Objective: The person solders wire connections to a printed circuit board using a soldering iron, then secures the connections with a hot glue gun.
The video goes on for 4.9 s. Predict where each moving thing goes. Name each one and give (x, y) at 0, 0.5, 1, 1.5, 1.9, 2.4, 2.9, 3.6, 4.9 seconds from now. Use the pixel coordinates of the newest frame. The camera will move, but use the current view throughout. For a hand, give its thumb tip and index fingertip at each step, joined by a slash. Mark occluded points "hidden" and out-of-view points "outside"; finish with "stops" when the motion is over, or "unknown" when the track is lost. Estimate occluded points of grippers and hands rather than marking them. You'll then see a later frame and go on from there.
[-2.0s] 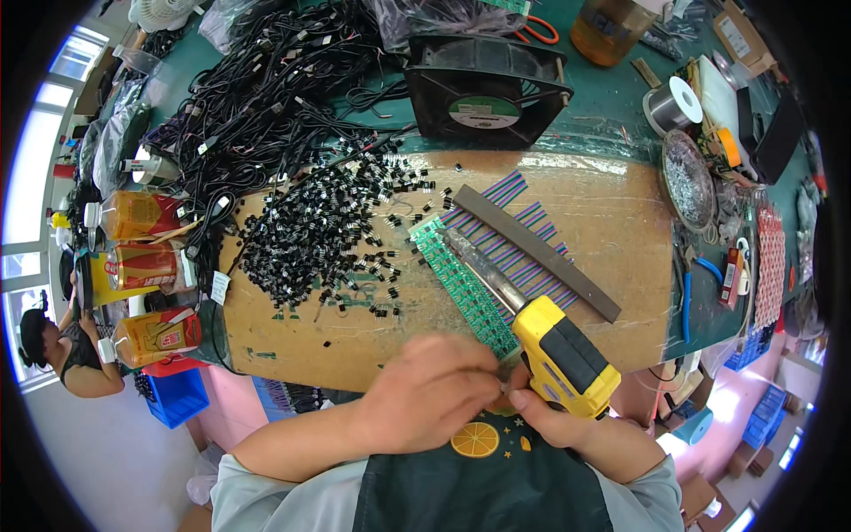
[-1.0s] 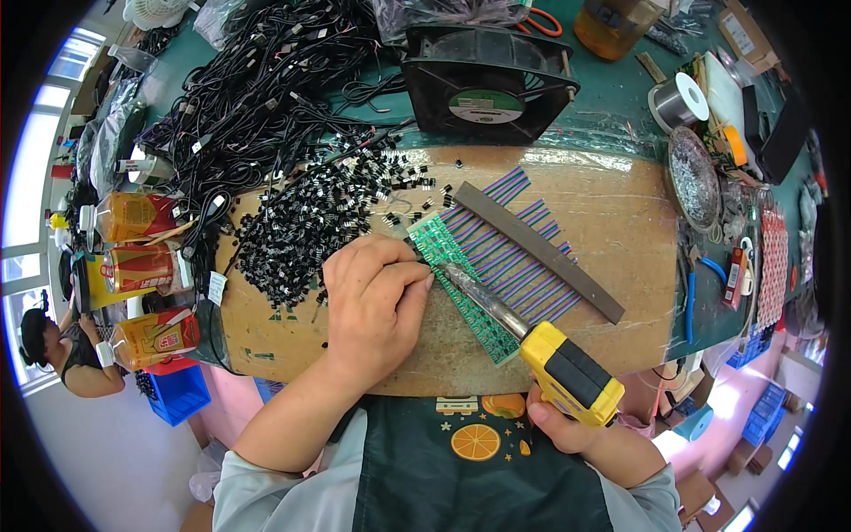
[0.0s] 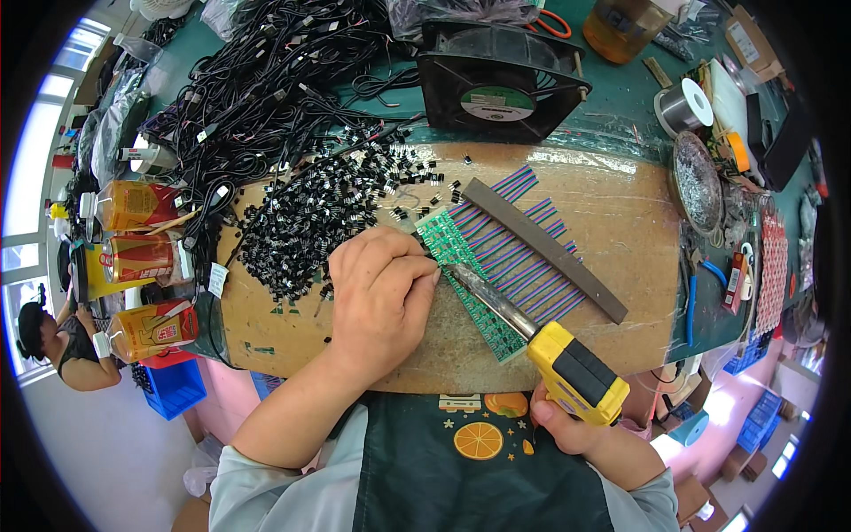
left hand: (425, 275)/(427, 266) (426, 274)/(427, 267) (421, 277)/(422, 270) (393, 295)/(394, 287) (396, 309)/(397, 301) (443, 377)/(455, 373) (495, 412)/(514, 403) (432, 290)/(437, 281) unknown
right hand: (523, 412)/(531, 393) (527, 408)/(534, 378) (527, 412)/(533, 372) (530, 410)/(536, 370) (531, 409)/(537, 368) (526, 414)/(531, 367) (512, 407)/(516, 392) (524, 414)/(531, 365) (527, 416)/(538, 400)

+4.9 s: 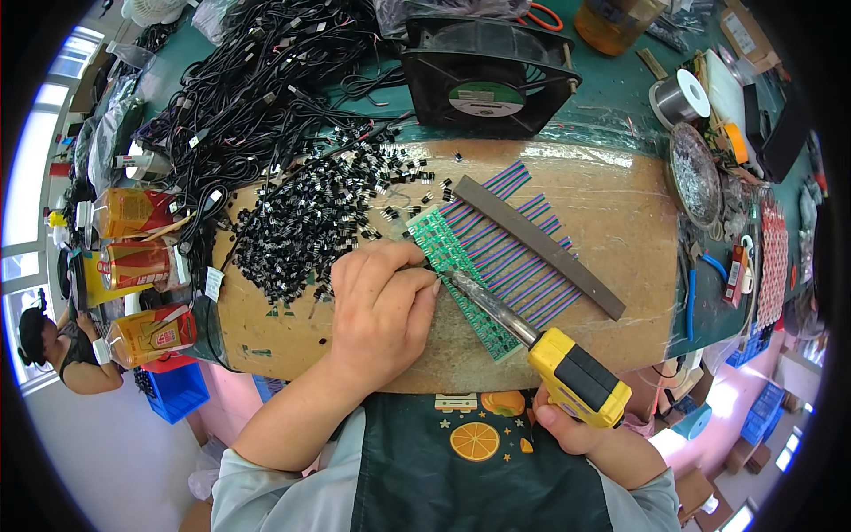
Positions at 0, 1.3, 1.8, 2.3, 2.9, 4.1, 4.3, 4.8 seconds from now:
yellow soldering gun: (562, 362) (572, 363) (567, 363) (726, 346) (585, 358) (592, 348) (595, 349) (546, 373)
right hand: (526, 415)/(537, 398) (530, 418)/(537, 403) (530, 416)/(538, 404) (680, 364)/(701, 316) (542, 406)/(548, 402) (549, 407)/(556, 355) (548, 407)/(557, 354) (502, 424)/(501, 395)

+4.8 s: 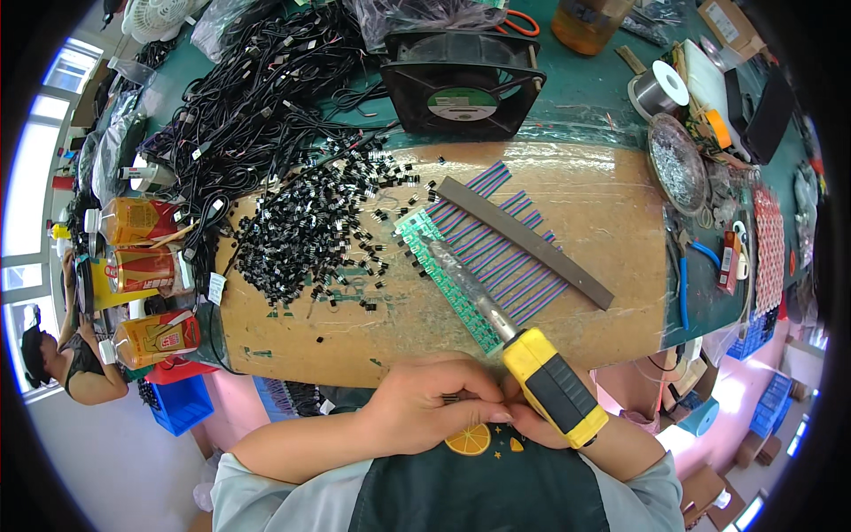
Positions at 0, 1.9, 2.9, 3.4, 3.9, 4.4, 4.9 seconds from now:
yellow soldering gun: (539, 366) (557, 374) (559, 372) (564, 372) (605, 366) (731, 294) (648, 345)
right hand: (497, 417)/(495, 389) (525, 419)/(531, 394) (527, 416)/(533, 407) (529, 417)/(533, 407) (557, 407)/(566, 391) (695, 320)/(704, 286) (598, 389)/(610, 326)

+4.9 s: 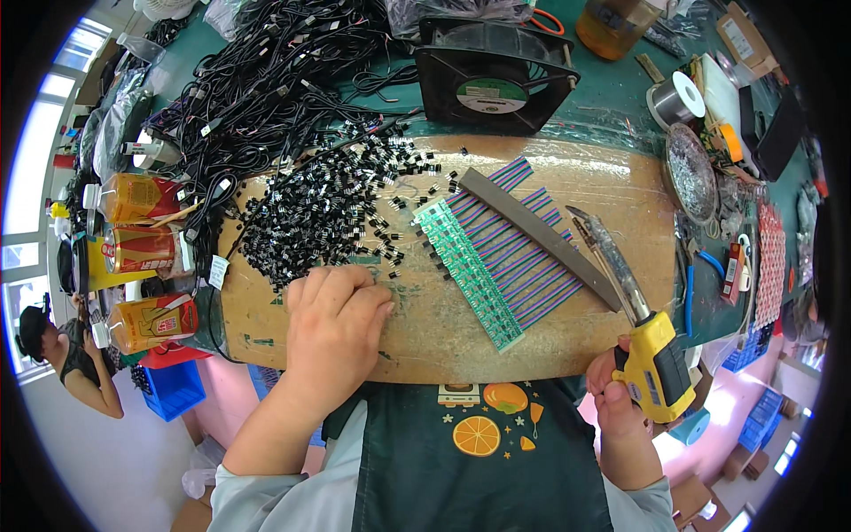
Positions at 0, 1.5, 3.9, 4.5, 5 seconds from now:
yellow soldering gun: (654, 350) (579, 372) (569, 383) (646, 359) (705, 316)
left hand: (383, 305)/(383, 297) (442, 299)/(445, 292) (444, 298)/(445, 289) (442, 296)/(442, 289) (380, 290)/(377, 281)
right hand: (605, 391)/(618, 329) (532, 422)/(537, 409) (543, 418)/(534, 401) (600, 398)/(613, 360) (667, 349)/(672, 305)

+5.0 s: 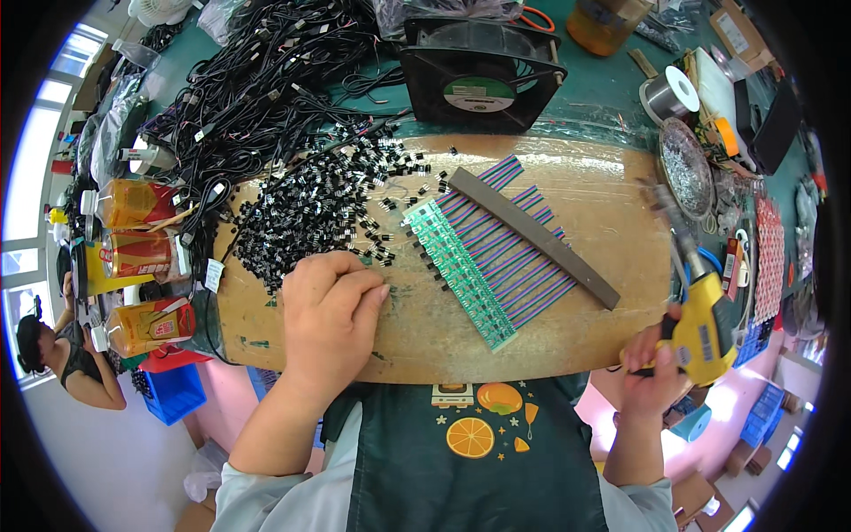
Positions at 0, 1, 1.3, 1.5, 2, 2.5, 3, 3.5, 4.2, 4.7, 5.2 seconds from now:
yellow soldering gun: (702, 313) (594, 368) (559, 367) (557, 361) (550, 359) (574, 370) (566, 388) (565, 385) (568, 388) (571, 390) (577, 390)
left hand: (373, 290)/(370, 281) (428, 344)/(434, 333) (498, 402)/(498, 392) (506, 410)/(507, 397) (497, 406)/(509, 392) (448, 322)/(452, 309) (440, 306)/(444, 298) stops
right hand: (664, 347)/(669, 302) (551, 407)/(559, 405) (508, 420)/(513, 402) (504, 413)/(503, 391) (506, 410)/(504, 388) (524, 422)/(529, 406) (542, 421)/(552, 410) (539, 420)/(542, 400) (543, 424)/(531, 390) (540, 422)/(546, 410) (544, 421)/(558, 416)

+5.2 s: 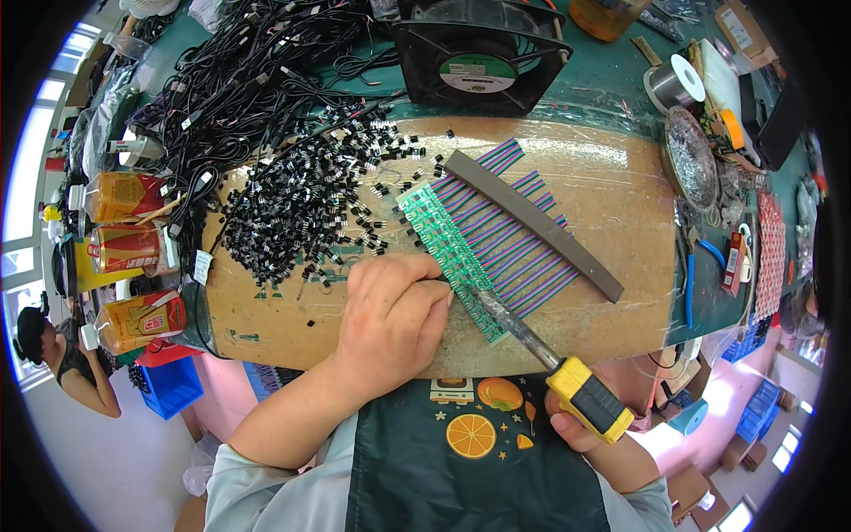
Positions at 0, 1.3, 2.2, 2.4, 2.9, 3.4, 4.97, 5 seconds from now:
yellow soldering gun: (577, 386) (659, 350) (562, 353) (556, 349) (573, 383) (568, 386) (579, 386) (582, 387)
right hand: (544, 418)/(558, 412) (614, 390)/(623, 325) (513, 406)/(516, 387) (512, 404)/(515, 386) (539, 424)/(543, 404) (540, 420)/(542, 400) (550, 417)/(555, 415) (551, 417)/(557, 417)

